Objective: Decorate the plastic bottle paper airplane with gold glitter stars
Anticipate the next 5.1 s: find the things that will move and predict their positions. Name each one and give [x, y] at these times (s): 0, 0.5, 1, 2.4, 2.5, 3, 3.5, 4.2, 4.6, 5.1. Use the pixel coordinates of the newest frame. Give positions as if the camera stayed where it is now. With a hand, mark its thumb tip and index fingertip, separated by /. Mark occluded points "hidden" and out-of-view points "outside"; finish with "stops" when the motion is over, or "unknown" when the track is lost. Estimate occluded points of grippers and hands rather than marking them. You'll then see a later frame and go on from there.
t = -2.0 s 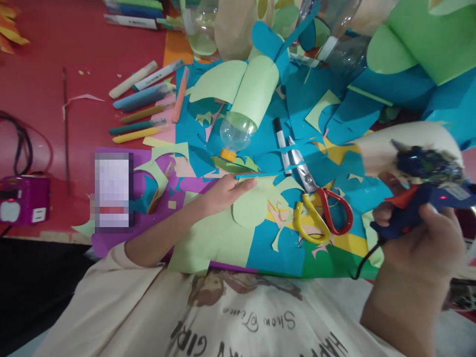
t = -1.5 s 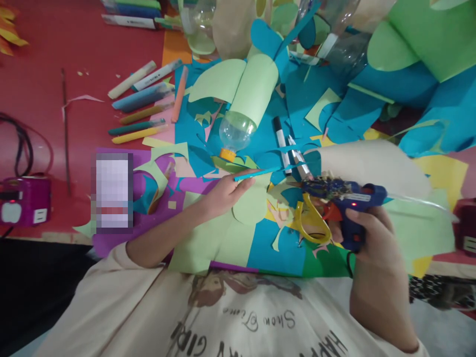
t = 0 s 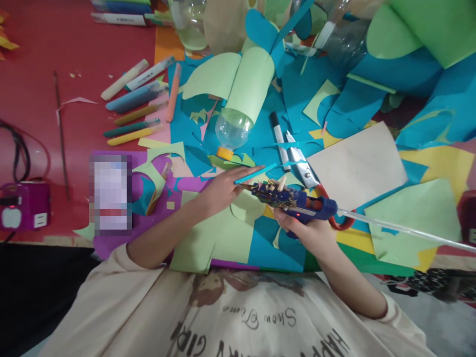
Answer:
blue hot glue gun: [299, 203] [301, 203] [305, 202] [312, 197] [313, 198] [321, 196] [323, 194] [334, 192] [327, 193] [334, 191]
left hand: [240, 182]/[264, 172] [243, 180]/[264, 171] [247, 181]/[266, 170] [255, 181]/[269, 168] stops
right hand: [273, 213]/[277, 219] [275, 212]/[283, 221] [279, 210]/[291, 224] [290, 208]/[296, 215] [291, 207]/[298, 215] [295, 203]/[299, 211] [298, 203]/[305, 214] [303, 198]/[313, 214] [299, 200]/[307, 210] [304, 197]/[312, 212]

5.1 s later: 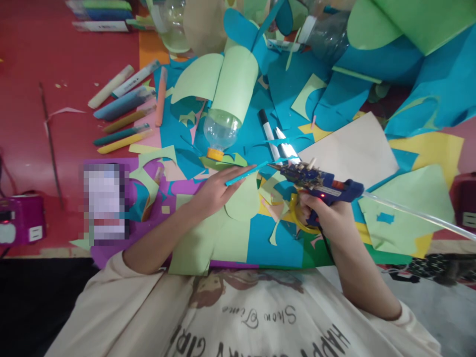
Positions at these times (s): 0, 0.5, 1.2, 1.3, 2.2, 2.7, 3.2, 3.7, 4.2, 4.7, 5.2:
blue hot glue gun: [325, 185] [355, 175] [396, 160] [395, 160] [387, 166] stops
light green paper wing: [242, 197] [243, 196] [245, 194] [244, 194] [248, 189] [282, 182] [311, 176] [311, 183] [307, 191] [297, 180] [293, 177]
plastic bottle airplane: [235, 85] [235, 85] [235, 85] [235, 85] [235, 85] [235, 85] [234, 96] [248, 169] [253, 169] [243, 169] [244, 171]
left hand: [246, 181]/[260, 167] [245, 184]/[261, 169] [243, 181]/[252, 171] [243, 178]/[250, 171] [252, 197]/[256, 183] [219, 166]/[220, 151] [227, 173]/[226, 163] [245, 234]/[250, 232] [265, 224]/[275, 212] [257, 225]/[257, 202] [262, 228]/[244, 216]

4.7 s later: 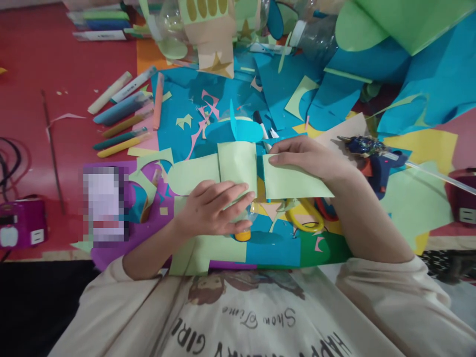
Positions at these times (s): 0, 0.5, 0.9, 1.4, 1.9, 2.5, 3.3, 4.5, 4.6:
light green paper wing: [292, 179] [287, 176] [286, 176] [285, 175] [284, 175] [283, 176] [277, 178] [276, 170] [275, 174]
left hand: [253, 224]/[253, 201] [257, 227]/[240, 215] [256, 226]/[238, 221] [255, 224]/[239, 222] [255, 225]/[239, 222] [256, 224]/[239, 223] [259, 230]/[252, 189] stops
right hand: [260, 163]/[270, 165] [260, 158]/[270, 165] [260, 159]/[269, 166] [260, 159]/[270, 166] [259, 159]/[270, 167] [259, 159]/[268, 168] [252, 156]/[262, 165] [272, 163]/[267, 151] [264, 186]/[259, 166]

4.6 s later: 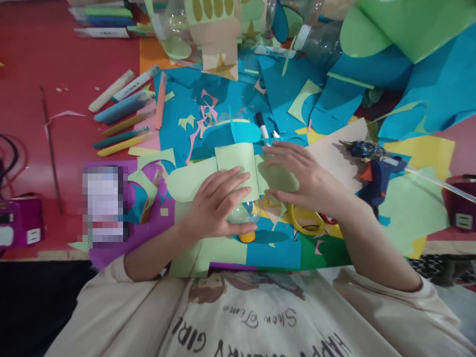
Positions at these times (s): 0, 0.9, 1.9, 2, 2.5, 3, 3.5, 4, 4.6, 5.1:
light green paper wing: [277, 177] [274, 176] [284, 173] [284, 172] [276, 176] [274, 175] [287, 171] [262, 106] [237, 78] [237, 79]
plastic bottle airplane: [237, 167] [237, 167] [237, 166] [237, 166] [237, 167] [237, 167] [242, 172] [233, 136] [227, 117] [227, 119]
left hand: [261, 233]/[254, 192] [262, 233]/[251, 195] [260, 231]/[252, 193] [259, 230]/[252, 195] [262, 235]/[253, 195] [261, 234]/[256, 194] [215, 167]/[212, 158] [212, 163]/[198, 151] [213, 162]/[213, 146] [215, 162]/[219, 143]
right hand: [266, 189]/[261, 168] [258, 200]/[270, 180] outside [264, 330]/[233, 334] [261, 198]/[254, 152] [260, 196]/[253, 153] [246, 222]/[268, 219] [269, 175]/[275, 154] [291, 120]/[290, 102] [256, 192]/[252, 186]

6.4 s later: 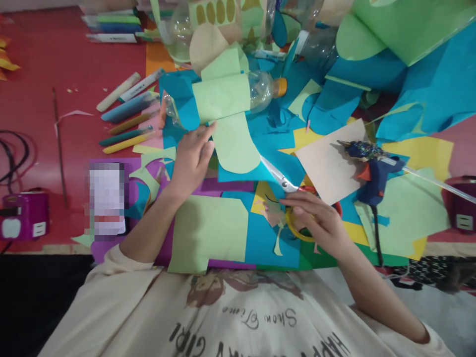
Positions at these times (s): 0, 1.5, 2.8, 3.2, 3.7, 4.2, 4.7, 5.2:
blue paper sheet: [253, 173] [252, 207] [249, 196] [244, 203] [246, 204] stops
red and yellow scissors: [300, 197] [301, 209] stops
left hand: [213, 145]/[221, 125] [244, 177]/[253, 166] [238, 164]/[237, 156] [233, 167]/[239, 170] [220, 156]/[237, 163] [232, 169]/[238, 169] stops
right hand: [294, 211]/[274, 203] [302, 221]/[289, 229] [257, 160]/[256, 140] [263, 158]/[253, 166] [253, 169]/[249, 168] stops

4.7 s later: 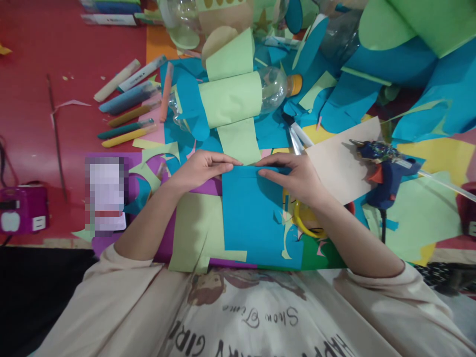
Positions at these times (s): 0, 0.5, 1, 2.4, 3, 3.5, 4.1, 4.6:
blue paper sheet: [252, 206] [252, 206] [249, 216] [244, 214] [237, 214] [248, 198] [257, 134] [248, 124]
left hand: [237, 168]/[241, 169] [238, 168]/[242, 170] [240, 176]/[246, 161] [234, 175]/[240, 173] [238, 176]/[230, 183] [224, 156]/[217, 164] [190, 120]/[193, 130] [191, 135]/[178, 121]
right hand: [257, 170]/[253, 169] [257, 170]/[253, 169] [255, 178]/[254, 183] [261, 173]/[266, 180] [263, 177]/[266, 181] [276, 148]/[284, 159] [360, 111]/[280, 148] [277, 150]/[282, 155]

